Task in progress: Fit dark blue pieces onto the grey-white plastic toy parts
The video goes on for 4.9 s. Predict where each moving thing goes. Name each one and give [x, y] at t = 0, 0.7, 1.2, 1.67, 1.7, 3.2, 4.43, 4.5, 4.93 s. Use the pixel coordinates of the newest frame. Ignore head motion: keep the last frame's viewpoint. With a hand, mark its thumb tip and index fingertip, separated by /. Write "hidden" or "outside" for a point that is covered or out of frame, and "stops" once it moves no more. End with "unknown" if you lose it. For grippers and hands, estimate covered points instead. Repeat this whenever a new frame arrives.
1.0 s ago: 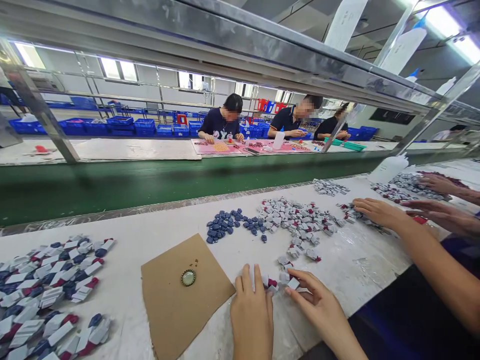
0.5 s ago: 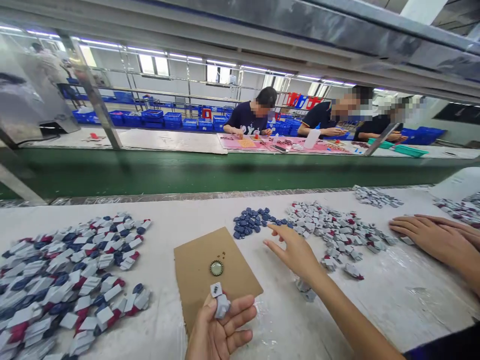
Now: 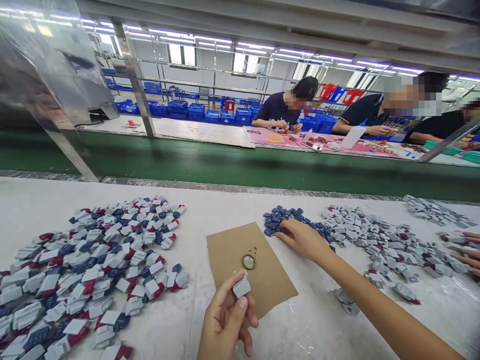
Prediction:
grey-white toy part with maroon tip: [241, 288] [243, 288] [254, 280] [263, 273] [263, 273] [222, 305] [240, 327] [242, 329] [234, 329]
small dark blue plastic piece: hidden [284, 271] [252, 290] [297, 268] [301, 270] [268, 280] [261, 304] [265, 301] [276, 283]
left hand: [245, 293]/[244, 275] [253, 314]/[264, 298] unknown
right hand: [280, 233]/[281, 232] [284, 263]/[272, 265] [251, 286]/[247, 271] [287, 270]/[288, 262] [291, 271]/[292, 263] [265, 282]/[266, 273] [267, 301]/[250, 293] [269, 296]/[253, 284] [275, 283]/[272, 280]

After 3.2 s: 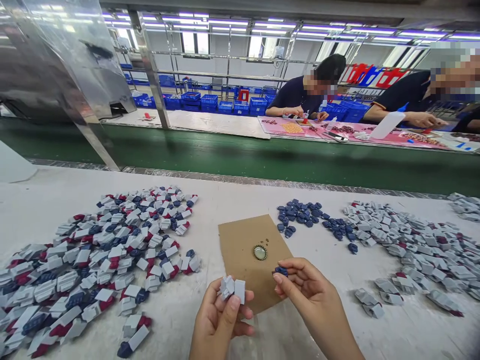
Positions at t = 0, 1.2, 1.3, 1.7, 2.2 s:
grey-white toy part with maroon tip: [233, 290] [250, 313] [252, 315] [244, 313] [234, 311]
small dark blue plastic piece: [281, 271] [272, 293] [277, 291] [289, 275] [278, 288]
left hand: [242, 290]/[233, 278] [246, 291]/[243, 284] [248, 291]/[245, 289] unknown
right hand: [277, 273]/[278, 264] [279, 291]/[261, 282] [282, 287]/[265, 274] [288, 274]/[285, 272] [273, 287]/[263, 276]

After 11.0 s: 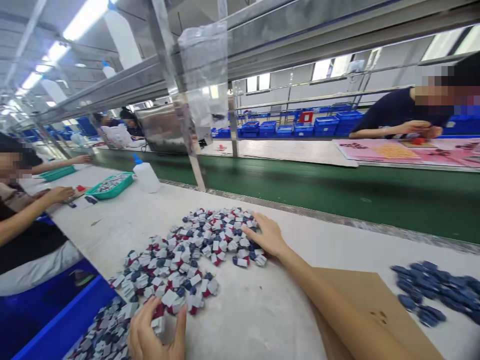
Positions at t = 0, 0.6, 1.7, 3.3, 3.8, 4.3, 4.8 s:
pile of assembled grey, blue and maroon toy parts: [191, 258] [187, 258] [186, 254] [188, 245] [183, 247] [188, 250] [187, 252]
left hand: [179, 302]/[152, 295] [195, 296]/[174, 280] [144, 295]/[137, 298] unknown
right hand: [243, 228]/[250, 213] [224, 235]/[235, 227] [200, 257]/[221, 240] outside [225, 209]/[231, 202] [181, 236]/[190, 220] [190, 228]/[196, 224]

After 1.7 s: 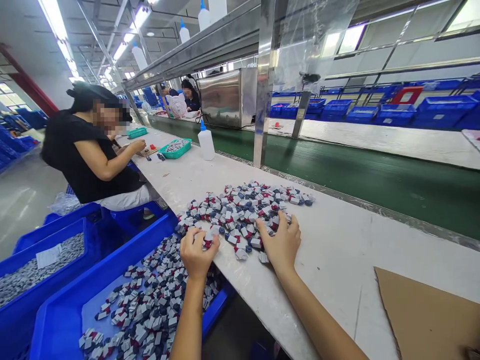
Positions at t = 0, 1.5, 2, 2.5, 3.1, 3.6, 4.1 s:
right hand: [260, 219]/[280, 212] [159, 277]/[164, 271] [290, 183]/[296, 177] [239, 199]/[247, 187] [248, 194]/[252, 192] [262, 184]/[261, 186] [180, 271]/[184, 265]

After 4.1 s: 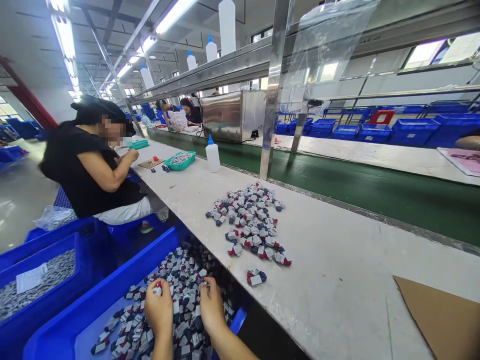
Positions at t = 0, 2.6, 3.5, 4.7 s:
pile of assembled grey, blue and maroon toy parts: [250, 222] [241, 208] [235, 201] [223, 205]
right hand: [196, 288]/[199, 281] [264, 190]/[267, 186] [201, 243]/[205, 227] [228, 197]/[227, 193]

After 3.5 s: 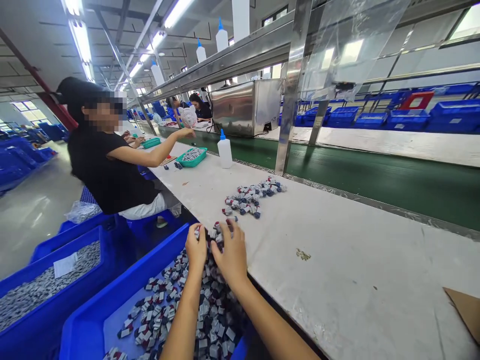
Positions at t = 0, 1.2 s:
pile of assembled grey, blue and maroon toy parts: [251, 198] [238, 202]
left hand: [204, 226]/[203, 224] [228, 195]/[228, 191]
right hand: [217, 240]/[221, 224] [243, 193]/[241, 189]

